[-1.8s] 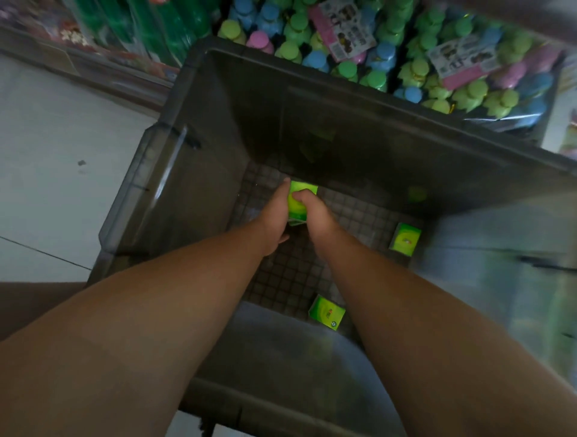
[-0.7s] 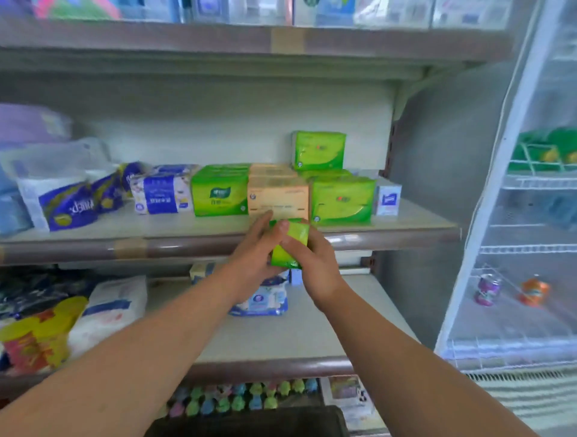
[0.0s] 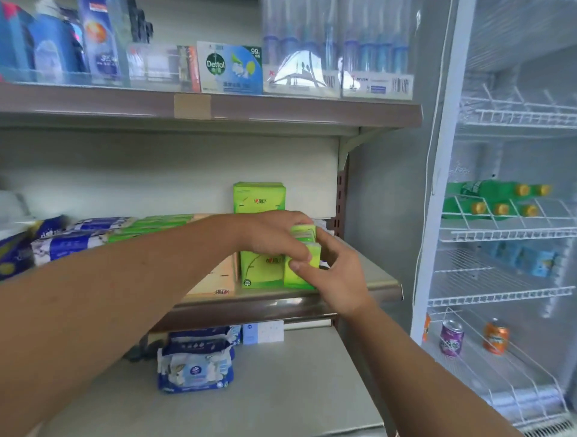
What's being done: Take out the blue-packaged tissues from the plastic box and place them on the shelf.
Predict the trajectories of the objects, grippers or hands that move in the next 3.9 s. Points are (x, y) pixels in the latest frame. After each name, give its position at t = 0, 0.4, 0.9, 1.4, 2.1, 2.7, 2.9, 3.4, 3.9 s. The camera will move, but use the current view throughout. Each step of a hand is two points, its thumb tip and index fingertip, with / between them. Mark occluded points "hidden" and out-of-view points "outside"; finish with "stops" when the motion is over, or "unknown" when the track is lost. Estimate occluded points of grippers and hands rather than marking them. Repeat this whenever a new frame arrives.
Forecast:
bunch of small green tissue packets: (302, 258) (315, 219) (309, 226) (309, 226) (303, 240) (301, 250) (302, 250) (305, 252) hidden
left hand: (311, 259)/(318, 230) (328, 220)/(329, 192) (318, 224)/(313, 202) (316, 225)/(317, 204) (307, 240)/(309, 217) (312, 250)/(295, 229) (313, 250)/(297, 228) (317, 230)/(312, 237) (292, 255)/(299, 247)
right hand: (286, 264)/(301, 230) (311, 223)/(316, 210) (307, 244)/(320, 218) (317, 256)/(315, 236) (313, 257)/(318, 234) (309, 261)/(315, 235) (310, 261)/(317, 231) (308, 253)/(323, 222) (280, 278)/(286, 239)

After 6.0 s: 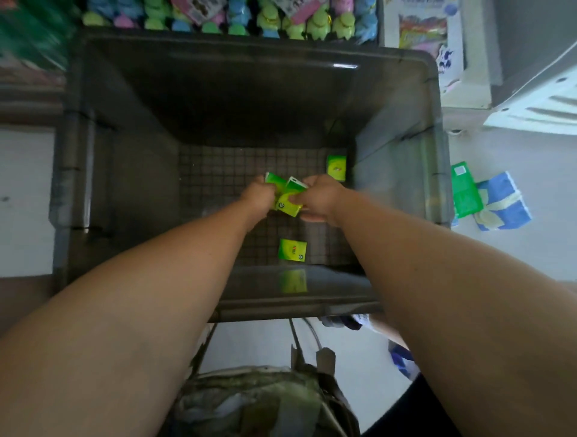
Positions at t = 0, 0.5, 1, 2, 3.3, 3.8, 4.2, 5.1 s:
small green tissue packet: (275, 183) (286, 214) (296, 241) (329, 151) hidden hidden hidden hidden
small green tissue packet: (291, 197) (294, 220) (297, 241) (329, 153) hidden hidden hidden hidden
small green tissue packet: (336, 168) (336, 168) (336, 168) (330, 150) hidden hidden hidden hidden

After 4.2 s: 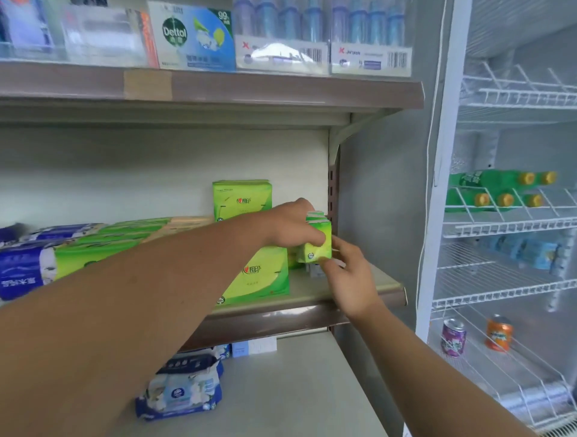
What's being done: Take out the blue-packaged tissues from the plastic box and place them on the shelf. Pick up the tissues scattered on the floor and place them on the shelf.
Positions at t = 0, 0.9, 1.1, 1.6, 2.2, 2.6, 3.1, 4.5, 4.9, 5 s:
small green tissue packet: (316, 240) (295, 281) (295, 279) (297, 274) stops
large green tissue pack: outside outside outside outside outside outside outside (79, 420) (43, 358) (38, 353)
left hand: (323, 242)/(315, 218) (302, 261)/(294, 253) (298, 255)/(301, 254) (359, 425)/(362, 395) outside outside outside (48, 425)/(78, 365) (40, 417)/(76, 374) (23, 400)/(21, 352)
right hand: (319, 257)/(310, 240) (306, 272)/(308, 276) (309, 271)/(310, 278) (372, 415)/(368, 402) outside outside outside (131, 388)/(167, 343) (36, 436)/(99, 355) (41, 427)/(125, 329)

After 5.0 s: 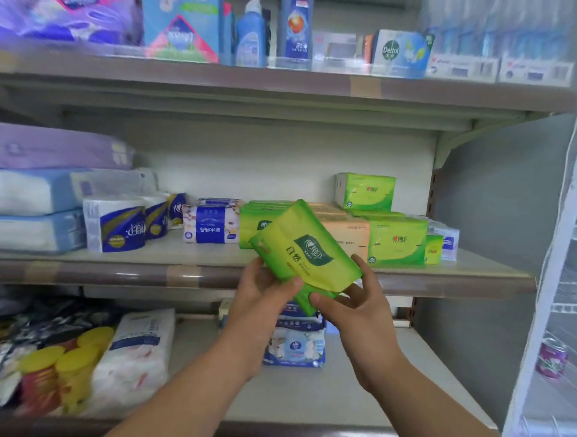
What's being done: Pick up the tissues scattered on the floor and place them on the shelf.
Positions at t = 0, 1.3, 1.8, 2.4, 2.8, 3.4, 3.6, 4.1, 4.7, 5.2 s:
large green tissue pack: (305, 255) (268, 230) (267, 216) stops
large green tissue pack: outside outside outside outside outside outside outside outside (370, 318) (257, 246)
left hand: (302, 281)/(283, 257) (254, 231)/(240, 209) (408, 366)/(430, 369) outside outside outside outside outside (338, 323)/(327, 298) (240, 258)/(231, 213)
right hand: (312, 301)/(346, 253) (284, 270)/(298, 250) (417, 368)/(422, 351) outside outside outside outside outside (394, 322)/(397, 307) (280, 255)/(285, 235)

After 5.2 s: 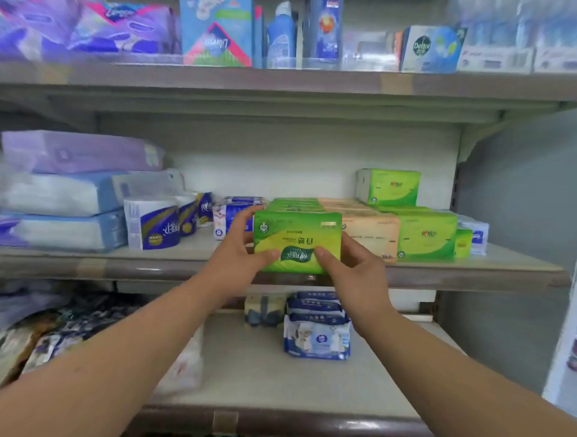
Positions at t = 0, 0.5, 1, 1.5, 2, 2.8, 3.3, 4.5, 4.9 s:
blue tissue pack with cream bow print: outside outside outside outside outside outside outside (404, 343) (288, 290)
left hand: (279, 253)/(269, 210) (283, 238)/(271, 205) (296, 234)/(266, 200) (313, 286)/(293, 263) outside outside outside (385, 337)/(360, 313) (266, 284)/(256, 252)
right hand: (319, 250)/(322, 230) (318, 266)/(330, 247) (319, 272)/(334, 251) (323, 286)/(332, 266) outside/(528, 424) outside outside (415, 325)/(415, 311) (312, 275)/(314, 260)

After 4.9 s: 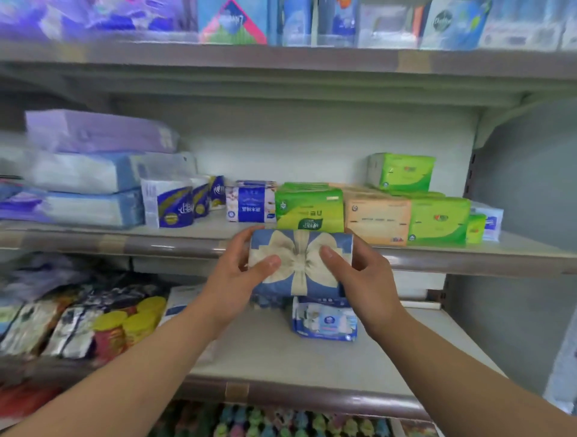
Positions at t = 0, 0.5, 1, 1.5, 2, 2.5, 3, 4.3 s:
blue tissue pack with cream bow print: (300, 263) (241, 238) (216, 269) (257, 324) (260, 316) (266, 312) (272, 304) hidden
left hand: (278, 260)/(269, 229) (226, 230)/(223, 208) (202, 277)/(193, 264) (247, 330)/(233, 326) (271, 330)/(253, 299) (271, 323)/(256, 301) (275, 313)/(262, 292) outside
right hand: (323, 252)/(325, 238) (274, 235)/(284, 220) (250, 269)/(265, 252) (268, 339)/(286, 302) (269, 327)/(286, 301) (277, 341)/(286, 313) (276, 345)/(276, 330) outside

